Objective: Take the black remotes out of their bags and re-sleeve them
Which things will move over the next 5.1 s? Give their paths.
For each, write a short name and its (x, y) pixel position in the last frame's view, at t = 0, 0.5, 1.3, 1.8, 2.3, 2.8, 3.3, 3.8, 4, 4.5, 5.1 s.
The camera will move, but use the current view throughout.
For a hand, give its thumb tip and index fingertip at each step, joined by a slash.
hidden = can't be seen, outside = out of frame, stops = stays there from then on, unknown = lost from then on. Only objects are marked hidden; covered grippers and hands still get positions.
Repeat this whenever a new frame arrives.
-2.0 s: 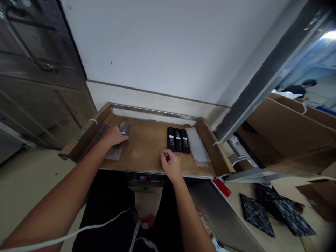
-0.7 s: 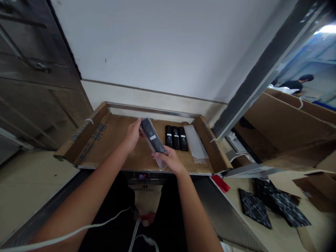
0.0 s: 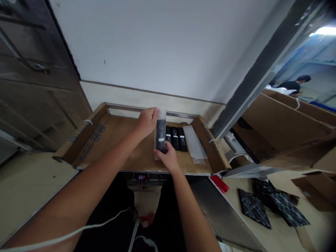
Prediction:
translucent plastic sleeve: (160, 133) (136, 97) (132, 145) (137, 140) (148, 139) (152, 139) stops
left hand: (158, 108)/(158, 118) (107, 76)/(122, 80) (120, 128)/(119, 124) (124, 128)/(123, 124) (130, 135)/(131, 129) (131, 134)/(130, 131) (132, 136)/(134, 132) (130, 137)/(134, 130) (130, 136)/(134, 130) stops
right hand: (155, 150)/(159, 145) (156, 149)/(161, 137) (153, 141)/(153, 135) (145, 149)/(145, 149) (165, 142)/(165, 142) (171, 141)/(171, 144) stops

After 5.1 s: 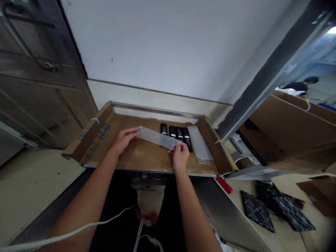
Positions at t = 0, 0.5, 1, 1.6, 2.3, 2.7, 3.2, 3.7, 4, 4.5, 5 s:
black remote control: (164, 134) (164, 134) (164, 134) (164, 134) (163, 133) (156, 133) (157, 139) (171, 138) (178, 138) (183, 147) (205, 149)
translucent plastic sleeve: (158, 138) (155, 139) (171, 137) (200, 143) stops
left hand: (137, 134)/(140, 129) (135, 136)/(139, 128) (135, 132)/(135, 124) (135, 132)/(136, 128) (135, 132)/(136, 130) (135, 132)/(136, 131) (136, 134)/(137, 132) stops
right hand: (178, 142)/(176, 144) (178, 141)/(175, 145) (189, 146)/(189, 148) (208, 156)/(214, 157) (159, 140)/(166, 141) (156, 142)/(162, 139) (156, 147)/(158, 146) (166, 147)/(169, 145) (177, 144)/(174, 144) (173, 148)/(177, 147) (205, 157)/(205, 152)

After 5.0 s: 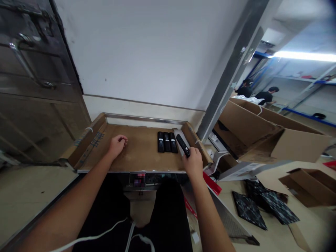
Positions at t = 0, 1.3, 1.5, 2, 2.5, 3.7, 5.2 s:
black remote control: (183, 146) (145, 145) (144, 148) (156, 144) (163, 143) (152, 152) (150, 147)
translucent plastic sleeve: (183, 141) (146, 128) (136, 131) (130, 143) (128, 143) (124, 143) (126, 136)
left hand: (125, 140)/(127, 139) (127, 142)/(124, 130) (132, 147)/(135, 132) (140, 151)/(146, 141) (145, 148)/(145, 142) (139, 148)/(143, 143) (142, 144)/(140, 144)
right hand: (186, 154)/(186, 150) (148, 149)/(146, 145) (147, 153)/(144, 148) (150, 149)/(149, 147) (155, 145)/(157, 145) (155, 152)/(148, 156) (152, 150)/(154, 146)

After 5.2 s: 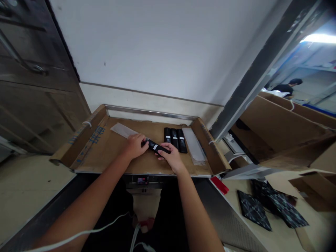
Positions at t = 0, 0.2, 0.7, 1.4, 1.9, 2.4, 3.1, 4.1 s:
black remote control: (156, 147) (156, 147) (157, 146) (157, 146) (154, 142) (149, 142) (146, 139) (143, 136)
translucent plastic sleeve: (129, 133) (128, 132) (128, 133) (130, 133) (140, 132) (136, 131) (141, 133) (143, 136)
left hand: (147, 142)/(144, 142) (145, 142)/(145, 143) (144, 143)/(144, 144) (146, 142)/(146, 142) (149, 144)/(150, 146) (147, 143)/(146, 144) (147, 143)/(146, 144) (150, 147)/(150, 148)
right hand: (158, 151)/(161, 146) (158, 151)/(161, 146) (159, 151)/(160, 145) (156, 155)/(158, 145) (156, 152)/(158, 141) (157, 150)/(157, 140) (155, 147)/(158, 143) (150, 146)/(150, 142)

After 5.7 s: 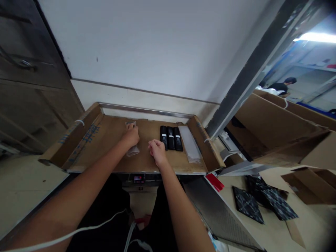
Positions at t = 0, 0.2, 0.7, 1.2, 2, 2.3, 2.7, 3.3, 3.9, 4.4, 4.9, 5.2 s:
black remote control: (131, 131) (115, 128) (103, 126) (97, 132) stops
translucent plastic sleeve: (132, 138) (112, 135) (98, 133) (94, 137) stops
black remote control: (163, 137) (163, 137) (163, 137) (163, 137) (163, 137) (163, 137) (162, 135) (152, 135) (151, 134) (160, 136) (199, 152) (192, 148)
left hand: (136, 135)/(138, 131) (118, 133)/(120, 129) (109, 134)/(113, 128) (146, 133)/(147, 128) (147, 130)/(140, 136) (149, 130)/(140, 124) (149, 130)/(143, 126) (145, 128)/(140, 131) (142, 127)/(140, 128) stops
right hand: (149, 142)/(150, 147) (150, 141)/(150, 146) (150, 139)/(150, 145) (156, 138)/(154, 144) (156, 141)/(158, 137) (157, 139)/(156, 135) (157, 141)/(157, 135) (152, 142)/(155, 132) (150, 137)/(158, 135) (157, 140)/(159, 140) (194, 157)/(201, 154) (190, 154)/(197, 151)

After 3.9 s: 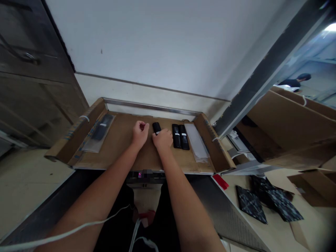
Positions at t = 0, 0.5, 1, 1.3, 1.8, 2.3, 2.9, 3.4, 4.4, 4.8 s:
black remote control: (158, 132) (168, 134) (208, 153) (201, 148) (211, 149) (167, 140) (169, 141) (157, 140) stops
translucent plastic sleeve: (197, 142) (197, 142) (197, 142) (197, 142) (197, 143) (153, 131) (143, 130) (135, 126) (130, 128) (130, 128)
left hand: (148, 124)/(145, 125) (146, 124)/(144, 125) (146, 125)/(145, 126) (147, 125)/(145, 126) (147, 125)/(145, 126) (135, 123)/(134, 123) (151, 138)/(159, 133) (142, 130)/(146, 123) (147, 131)/(150, 129) (149, 133)/(152, 133)
right hand: (155, 134)/(164, 132) (163, 139)/(166, 138) (202, 157)/(209, 154) (198, 153)/(205, 150) (204, 150)/(211, 150) (165, 142)/(168, 138) (164, 141)/(168, 140) (156, 147)/(158, 143) (153, 147)/(158, 145) (153, 147)/(158, 144)

